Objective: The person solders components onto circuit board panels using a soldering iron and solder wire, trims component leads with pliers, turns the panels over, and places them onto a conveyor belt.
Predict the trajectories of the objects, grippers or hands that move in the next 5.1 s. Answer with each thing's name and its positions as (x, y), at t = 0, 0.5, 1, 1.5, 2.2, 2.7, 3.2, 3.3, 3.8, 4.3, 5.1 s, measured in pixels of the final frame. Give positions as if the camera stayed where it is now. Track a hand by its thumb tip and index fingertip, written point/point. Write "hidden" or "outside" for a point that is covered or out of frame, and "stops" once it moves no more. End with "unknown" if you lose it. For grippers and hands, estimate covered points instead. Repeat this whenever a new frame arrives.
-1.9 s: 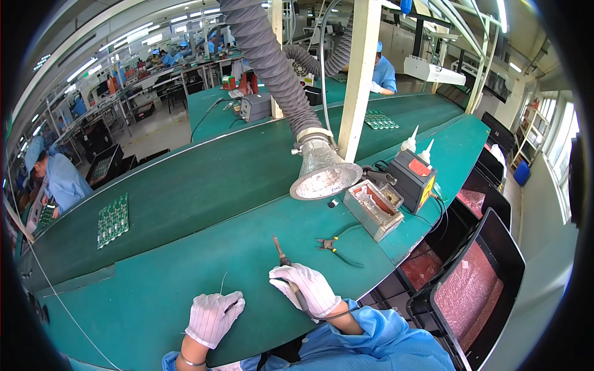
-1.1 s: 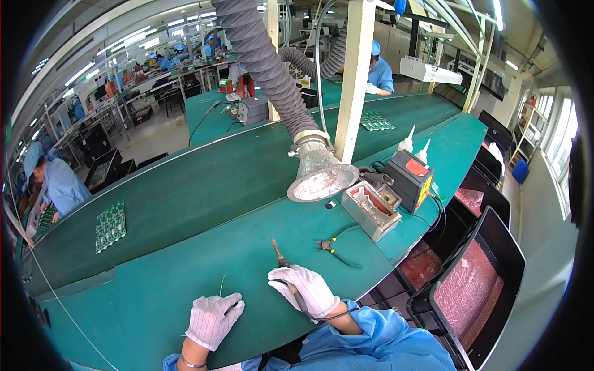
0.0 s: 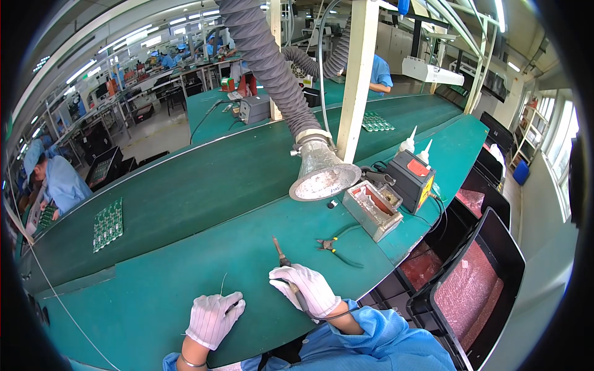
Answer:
soldering iron: (287, 266) (286, 266) (286, 266) (285, 266) (286, 266) (285, 265) (287, 265) (300, 266) (399, 95) hidden hidden
green circuit board panel: (377, 122) (377, 122) (377, 122) (377, 122) (377, 122) (377, 122) (377, 122) (377, 122) (377, 122) (343, 117) (345, 125)
left hand: (241, 305)/(237, 300) (242, 305)/(237, 300) (241, 306)/(237, 300) (241, 306)/(235, 300) (240, 306)/(235, 300) (240, 306)/(235, 301) (239, 306)/(234, 300) (239, 306)/(234, 301) (241, 299)/(236, 301) (243, 297)/(237, 293) (244, 293)/(237, 291)
right hand: (280, 287)/(274, 275) (279, 286)/(274, 274) (280, 286)/(273, 275) (282, 287)/(273, 274) (284, 287)/(274, 274) (282, 287)/(273, 274) (282, 287)/(274, 275) (290, 283)/(285, 275) (387, 80)/(387, 82) (350, 129)/(355, 127) (348, 123)/(353, 120)

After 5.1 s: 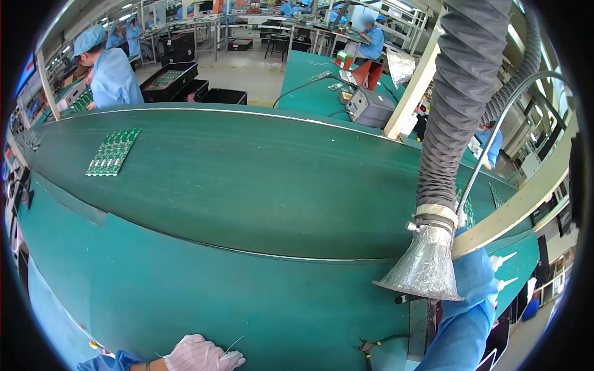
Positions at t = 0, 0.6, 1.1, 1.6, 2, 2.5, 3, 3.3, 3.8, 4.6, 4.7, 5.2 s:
soldering iron: hidden hidden hidden hidden outside outside (357, 369) outside outside outside outside outside
solder wire: (230, 347) (236, 342) (235, 343) (231, 348) hidden hidden hidden (169, 280) (175, 283) (91, 250) (88, 247) (77, 252)
green-handled cutting pliers: (375, 349) (375, 349) (375, 349) (375, 349) (375, 349) (375, 349) (348, 356) outside outside outside outside outside
green circuit board panel: (465, 206) (484, 212) (472, 313) outside outside (230, 326) (235, 330) (234, 328) (235, 327) (225, 336) stops
left hand: (239, 359)/(233, 358) (238, 360)/(228, 357) (240, 362)/(227, 357) (241, 367)/(226, 356) (196, 369)/(214, 357) (184, 328)/(170, 305) (205, 322)/(191, 289) (194, 320)/(183, 291) (193, 322)/(184, 294) (112, 267)/(111, 253) (108, 264)/(107, 248) (98, 269)/(99, 257)
right hand: (459, 193)/(464, 193) (492, 180)/(496, 178) (505, 311)/(516, 295) unknown

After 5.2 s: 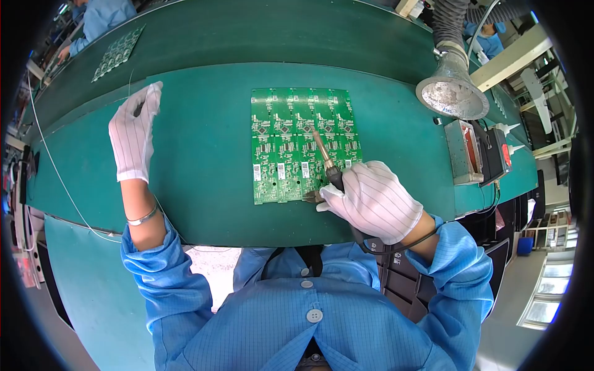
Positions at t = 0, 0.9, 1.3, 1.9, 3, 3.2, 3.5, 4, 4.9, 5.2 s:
soldering iron: (336, 179) (310, 182) (288, 179) (316, 163) (329, 159) (324, 157) (323, 156) (335, 173) (322, 204) (449, 180)
solder wire: (129, 87) (217, 187) (191, 183) (222, 191) (255, 204) (256, 205) (256, 203) (247, 190) (245, 191) (246, 186)
green-handled cutting pliers: (316, 197) (294, 199) (274, 199) (293, 186) (416, 156) stops
left hand: (158, 93)/(156, 90) (252, 216)/(250, 204) (204, 207)/(183, 175) (210, 208)/(211, 197) (242, 213)/(241, 213) (245, 215)/(244, 214) (244, 211)/(244, 209) (238, 203)/(235, 191) (235, 199)/(231, 196) (236, 191)/(230, 189)
right hand: (330, 201)/(336, 191) (305, 206)/(316, 193) (281, 207)/(292, 191) (307, 194)/(307, 178) (308, 171)/(303, 172) (304, 168)/(301, 169) (305, 167)/(300, 168) (318, 171)/(313, 165) (307, 195)/(303, 187) (449, 167)/(446, 162)

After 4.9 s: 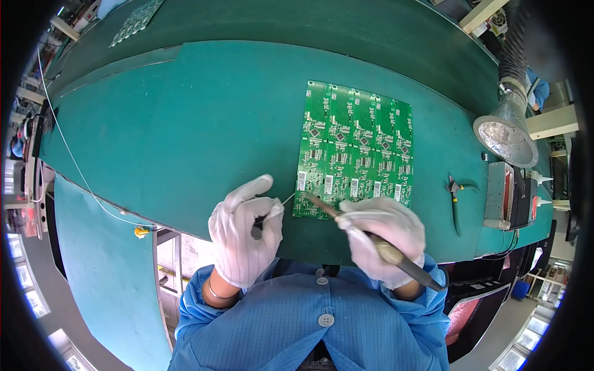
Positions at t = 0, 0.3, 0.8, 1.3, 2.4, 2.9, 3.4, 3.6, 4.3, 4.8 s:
soldering iron: (371, 241) (486, 230) (502, 236) (456, 216) (466, 196) (469, 195) (479, 207) (478, 204) (465, 206) (459, 220)
solder wire: (286, 200) (289, 196) (317, 203) (322, 214) (284, 153) (284, 138) (265, 132) (247, 136) (344, 183) (395, 210)
left hand: (273, 206)/(269, 204) (277, 200)/(270, 196) (301, 200)/(294, 203) (305, 213)/(304, 215) (282, 161)/(267, 137) (291, 164)/(279, 142) (270, 164)/(257, 136) (272, 163)/(254, 131) (285, 170)/(263, 139) (382, 212)/(387, 207)
right hand: (357, 226)/(357, 219) (490, 218)/(487, 210) (496, 238)/(506, 232) (452, 216)/(451, 210) (478, 195)/(465, 176) (483, 197)/(466, 174) (481, 214)/(471, 190) (477, 215)/(467, 196) (456, 215)/(459, 188) (445, 224)/(453, 209)

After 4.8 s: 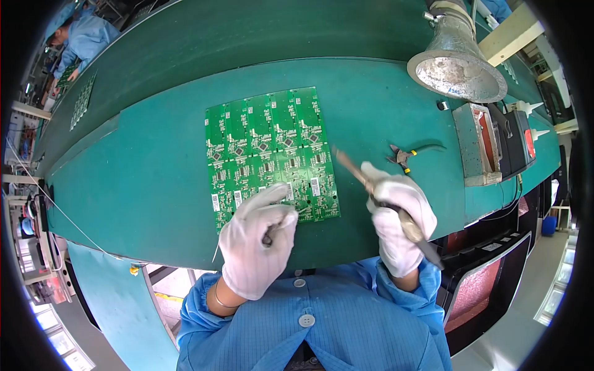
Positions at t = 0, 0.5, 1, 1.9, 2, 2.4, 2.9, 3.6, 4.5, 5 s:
soldering iron: (386, 204) (382, 233) (382, 238) (420, 228) (467, 211) (490, 214) (366, 165) (383, 153) (426, 174) (421, 167)
solder wire: (302, 211) (311, 205) (310, 203) (221, 252) (217, 253) (174, 171) (168, 200) (164, 238) (181, 152) (197, 107)
green circuit board panel: (271, 158) (271, 158) (271, 158) (271, 158) (271, 158) (271, 158) (271, 158) (275, 162) (294, 187) (299, 179)
left hand: (290, 216)/(284, 211) (296, 208)/(293, 206) (296, 210)/(292, 207) (300, 211)/(295, 209) (294, 218)/(289, 212) (199, 195)/(191, 168) (175, 129)/(179, 122) (201, 150)/(204, 162) (203, 234)/(215, 191) (234, 163)/(208, 104)
right hand: (363, 215)/(374, 192) (355, 222)/(360, 217) (360, 222)/(364, 219) (414, 208)/(413, 205) (465, 193)/(467, 185) (483, 201)/(487, 189) (336, 165)/(342, 135) (355, 157)/(360, 139) (372, 196)/(411, 167) (395, 173)/(415, 141)

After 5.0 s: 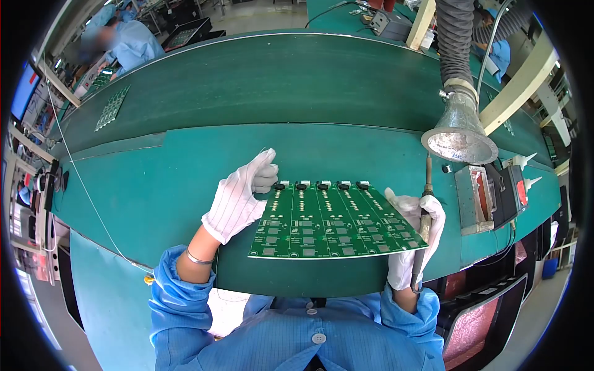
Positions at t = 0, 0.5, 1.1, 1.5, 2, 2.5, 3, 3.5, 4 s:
soldering iron: (426, 215) (422, 213) (422, 212) (421, 214) (420, 214) (420, 214) (420, 211) (397, 214) (409, 218)
solder wire: (261, 151) (261, 153) (259, 156) (258, 158) (258, 157) (264, 161) (284, 175) (214, 262) (215, 263)
green circuit board panel: (332, 223) (332, 222) (330, 224) (331, 222) (333, 220) (333, 219) (341, 214) (310, 173) (315, 173)
left hand: (285, 203)/(269, 151) (285, 201)/(267, 153) (284, 201)/(268, 156) (283, 200)/(269, 158) (282, 200)/(270, 158) (285, 201)/(276, 161) (287, 200)/(295, 178) (282, 194)/(282, 195) (280, 197)/(275, 206)
right hand: (408, 219)/(423, 198) (401, 219)/(416, 198) (400, 224)/(415, 200) (398, 221)/(414, 199) (400, 219)/(414, 200) (402, 217)/(414, 200) (414, 213)/(417, 192) (380, 214)/(391, 192) (390, 220)/(402, 200)

